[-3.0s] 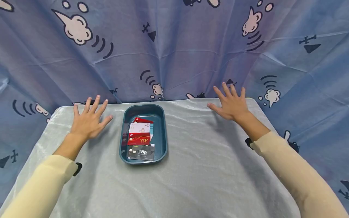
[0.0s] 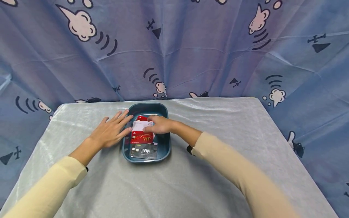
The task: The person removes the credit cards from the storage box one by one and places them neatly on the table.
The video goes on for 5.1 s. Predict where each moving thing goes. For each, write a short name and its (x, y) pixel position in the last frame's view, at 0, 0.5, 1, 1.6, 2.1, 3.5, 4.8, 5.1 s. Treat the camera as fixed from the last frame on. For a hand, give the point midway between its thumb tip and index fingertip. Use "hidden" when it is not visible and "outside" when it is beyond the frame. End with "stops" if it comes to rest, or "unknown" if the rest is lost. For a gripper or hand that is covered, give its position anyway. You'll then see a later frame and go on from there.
red VIP card: (142, 137) (142, 137) (141, 137) (141, 138) (140, 142) (168, 110) (189, 110) (186, 114)
right hand: (151, 125) (150, 125) (151, 123) (151, 125) (151, 131) (180, 104) (200, 104) (198, 108)

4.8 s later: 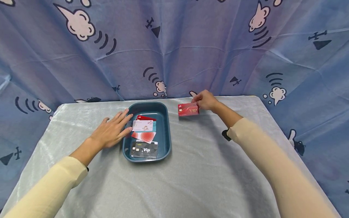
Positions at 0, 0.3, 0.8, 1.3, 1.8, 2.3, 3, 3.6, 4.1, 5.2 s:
red VIP card: (189, 109) (186, 113) (183, 115) stops
right hand: (200, 103) (198, 107) (196, 109) (196, 110) (195, 108) (186, 101) (164, 104) (156, 111) (153, 115) (151, 113)

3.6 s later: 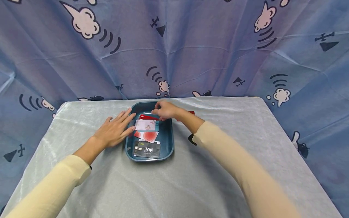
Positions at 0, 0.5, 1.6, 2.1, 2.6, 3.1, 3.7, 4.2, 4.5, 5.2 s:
pale pink patterned card: (146, 125) (146, 125) (144, 125) (144, 125) (143, 127) (143, 127) (154, 113) (171, 105) (182, 103) (198, 106)
right hand: (160, 111) (156, 115) (155, 113) (155, 113) (155, 118) (154, 120) (165, 106) (182, 98) (193, 96) (210, 101)

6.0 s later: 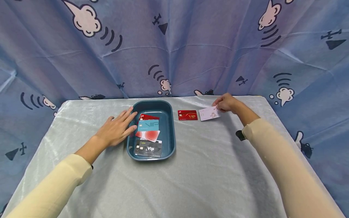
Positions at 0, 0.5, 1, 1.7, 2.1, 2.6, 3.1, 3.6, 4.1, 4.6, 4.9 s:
right hand: (221, 108) (221, 110) (222, 110) (204, 99) (181, 98) (166, 109) (160, 115) (157, 117) (157, 115) (155, 114) (155, 112)

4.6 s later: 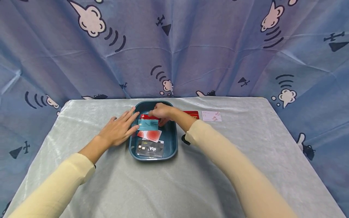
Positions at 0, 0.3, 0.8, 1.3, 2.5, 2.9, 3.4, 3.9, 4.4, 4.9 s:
light blue VIP card: (148, 125) (148, 124) (148, 124) (146, 124) (163, 115) (174, 113) (183, 112) (191, 117) (192, 124) (193, 127)
right hand: (157, 114) (158, 112) (159, 116) (158, 118) (176, 109) (186, 107) (195, 106) (203, 111) (204, 119) (205, 124)

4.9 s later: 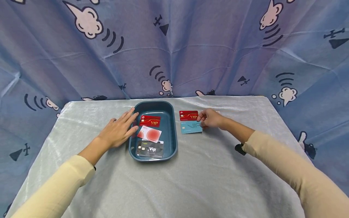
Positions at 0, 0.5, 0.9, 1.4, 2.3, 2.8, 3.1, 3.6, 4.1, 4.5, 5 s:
light blue VIP card: (191, 127) (191, 127) (183, 129) (183, 129) (183, 129) (183, 129) (183, 129) (183, 129) (183, 129) hidden hidden
right hand: (205, 123) (205, 124) (199, 118) (182, 102) (164, 110) (160, 113) (160, 112) (158, 112) (158, 112) (158, 112) (157, 115)

